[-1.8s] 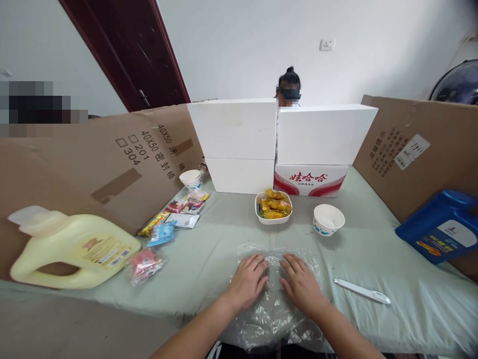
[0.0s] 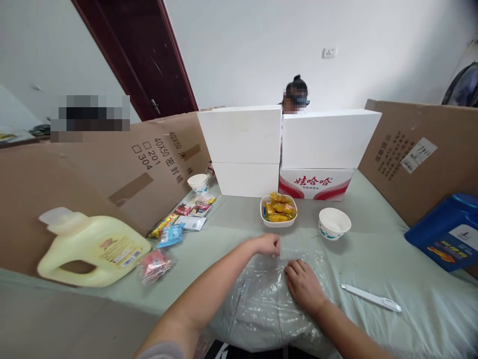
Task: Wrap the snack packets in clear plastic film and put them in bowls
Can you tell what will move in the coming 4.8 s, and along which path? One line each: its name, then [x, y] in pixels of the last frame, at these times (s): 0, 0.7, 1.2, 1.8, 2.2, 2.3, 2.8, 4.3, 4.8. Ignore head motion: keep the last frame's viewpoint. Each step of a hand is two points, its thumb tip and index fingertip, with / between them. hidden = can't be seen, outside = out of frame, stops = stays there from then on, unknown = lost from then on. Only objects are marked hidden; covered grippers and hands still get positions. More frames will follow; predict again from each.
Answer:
clear plastic film: [269, 297] [283, 294] [284, 289] [284, 278] [279, 279] [279, 279] [277, 276] [280, 284] [282, 280]
left hand: [275, 255]/[277, 253] [272, 272]/[269, 250] [241, 347]/[255, 320] [251, 270]/[251, 270] [245, 260]/[243, 251] [243, 258]/[242, 250] [246, 256]/[248, 249] [241, 306]/[251, 297] [241, 281]/[245, 282]
right hand: [288, 276]/[284, 276] [299, 273]/[303, 252] [325, 341]/[312, 315] [318, 278]/[318, 273] [316, 268]/[317, 259] [316, 267]/[316, 258] [312, 266]/[312, 257] [312, 326]/[304, 298] [326, 318]/[323, 316]

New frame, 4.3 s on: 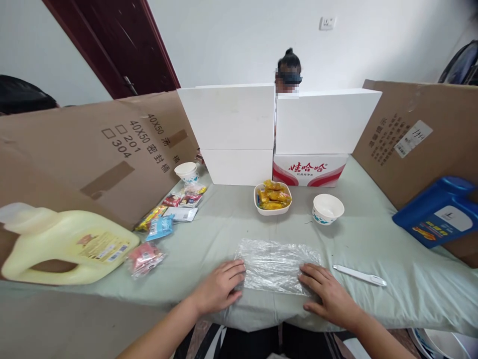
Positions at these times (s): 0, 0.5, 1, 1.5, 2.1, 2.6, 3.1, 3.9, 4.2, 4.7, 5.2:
clear plastic film: [275, 266] [277, 262] [280, 258] [278, 257] [278, 257] [292, 282] [288, 296] [281, 283] [281, 278] [282, 277] [279, 266]
left hand: [237, 289]/[247, 280] [236, 267]/[241, 267] [244, 245]/[246, 245] [244, 246]/[246, 245] [266, 270]/[266, 247] [275, 257]/[276, 245] [284, 298]/[291, 289] [275, 273]/[279, 271] [278, 273]/[282, 261] [277, 274]/[285, 258] [269, 275]/[279, 260]
right hand: [305, 302]/[298, 277] [319, 294]/[316, 292] [316, 255]/[314, 258] [311, 252]/[314, 254] [288, 280]/[291, 252] [331, 320]/[315, 308] unknown

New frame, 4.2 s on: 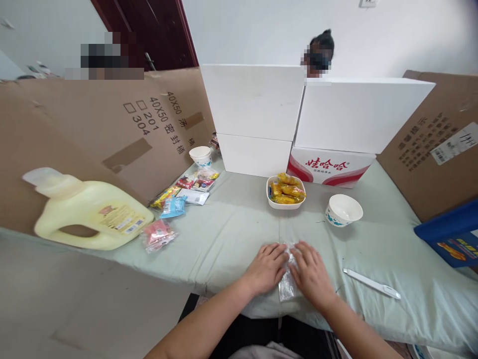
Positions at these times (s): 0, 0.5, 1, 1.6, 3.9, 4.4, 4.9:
clear plastic film: [288, 274] [289, 273] [287, 262] [281, 262] hidden hidden hidden
white snack packet: [193, 196] [193, 196] [193, 196] [193, 196] [193, 196] [208, 199] [228, 221]
clear plastic film: hidden hidden hidden hidden [189, 196] [207, 198] [228, 221]
left hand: [285, 269]/[290, 258] [283, 270]/[293, 255] [276, 269]/[287, 256] [277, 266]/[285, 264] [233, 226]/[237, 219] [208, 200]/[205, 195] [226, 226]/[231, 213]
right hand: [291, 266]/[290, 251] [301, 308]/[287, 289] [294, 274]/[287, 274] [289, 252]/[287, 255] unknown

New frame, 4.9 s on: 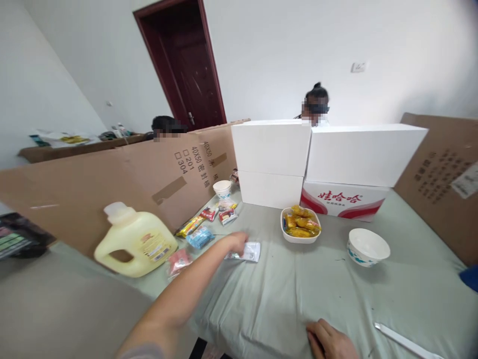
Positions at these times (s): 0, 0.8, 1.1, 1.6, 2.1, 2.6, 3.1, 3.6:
white snack packet: [246, 251] [310, 306] [299, 301] [310, 306] [307, 306] [309, 306] [310, 306] [314, 306]
clear plastic film: [246, 251] [311, 306] [300, 301] [308, 307] [295, 320] [307, 333] [310, 341] [310, 328]
white utility knife: [407, 343] [381, 322] [323, 309] [424, 352] [429, 355] stops
left hand: [243, 257]/[248, 244] [294, 324]/[302, 318] [290, 318]/[297, 317] [283, 306]/[282, 299] [253, 322]/[269, 331] [287, 313]/[299, 310] [293, 298]/[292, 264] [301, 319]/[314, 302]
right hand: [312, 331]/[308, 333] [367, 316]/[360, 306] [312, 306]/[306, 302] [386, 335]/[382, 318] [343, 329]/[331, 329] [327, 334]/[314, 296] [336, 346]/[329, 340] [324, 311]/[318, 292]

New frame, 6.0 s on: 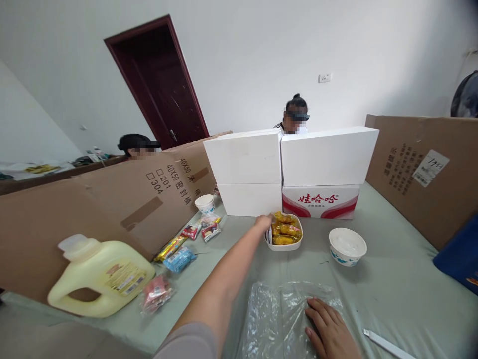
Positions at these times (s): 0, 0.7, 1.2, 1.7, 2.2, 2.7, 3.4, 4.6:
clear plastic film: [284, 319] [283, 336] [280, 350] [278, 328] [279, 324] [285, 323] [291, 328] [305, 348]
left hand: [275, 215]/[271, 213] [251, 315]/[257, 300] outside [237, 307]/[237, 310] [264, 324]/[267, 318] outside/[257, 328] [245, 313]/[247, 319] [282, 327]/[279, 308]
right hand: [306, 329]/[303, 312] outside/[321, 316] outside [318, 315]/[316, 303] [300, 326]/[295, 306] outside/[323, 328] [341, 350]/[339, 354] outside

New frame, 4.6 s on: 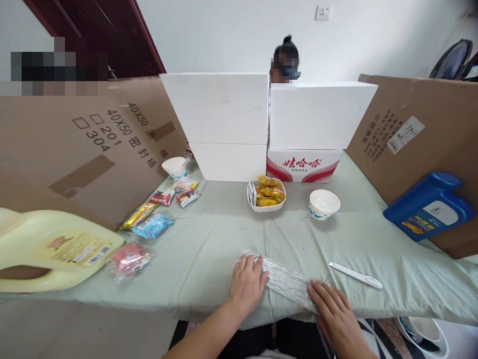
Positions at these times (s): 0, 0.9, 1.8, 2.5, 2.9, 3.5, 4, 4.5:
clear plastic film: [285, 282] [273, 266] [262, 260] [268, 260] [273, 280] [274, 271] [276, 270] hidden
left hand: [265, 272]/[263, 258] [269, 303]/[280, 285] [266, 299]/[276, 291] [261, 272]/[263, 265] [264, 285]/[272, 283] [260, 285]/[270, 259] [267, 282]/[272, 282] [255, 272]/[259, 270]
right hand: [321, 311]/[307, 290] [273, 248]/[270, 239] [262, 241]/[260, 236] [270, 240]/[269, 230] [288, 307]/[271, 287] [283, 264]/[282, 265] [281, 265]/[280, 252] [270, 303]/[263, 278]

